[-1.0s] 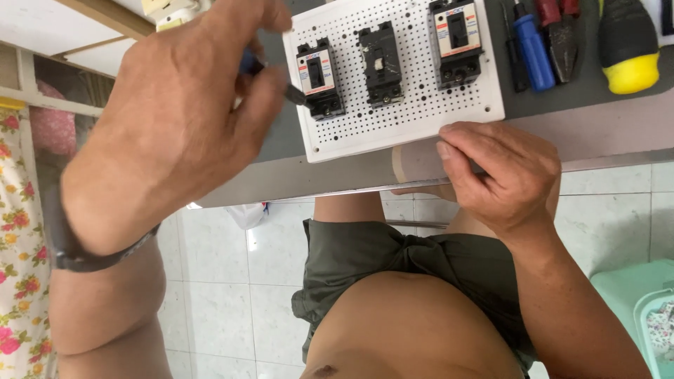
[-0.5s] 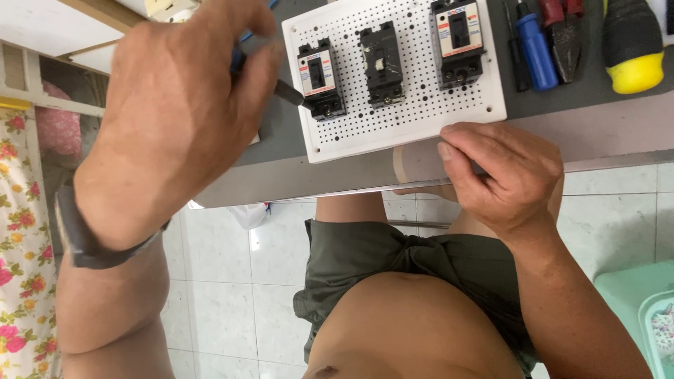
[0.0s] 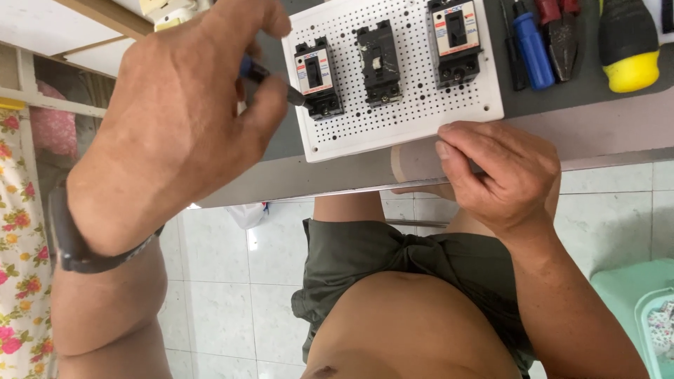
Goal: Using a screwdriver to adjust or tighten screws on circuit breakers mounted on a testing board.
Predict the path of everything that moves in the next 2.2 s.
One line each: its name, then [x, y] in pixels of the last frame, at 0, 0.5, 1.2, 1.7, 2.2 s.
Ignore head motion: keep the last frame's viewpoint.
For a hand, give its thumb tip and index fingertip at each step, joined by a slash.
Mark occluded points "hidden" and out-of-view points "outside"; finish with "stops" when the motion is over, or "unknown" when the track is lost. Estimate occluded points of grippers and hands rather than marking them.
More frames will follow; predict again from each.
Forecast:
left hand: [268, 78]/[270, 34] [283, 63]/[257, 30] [263, 82]/[293, 53] [291, 84]/[283, 45] [290, 64]/[271, 62]

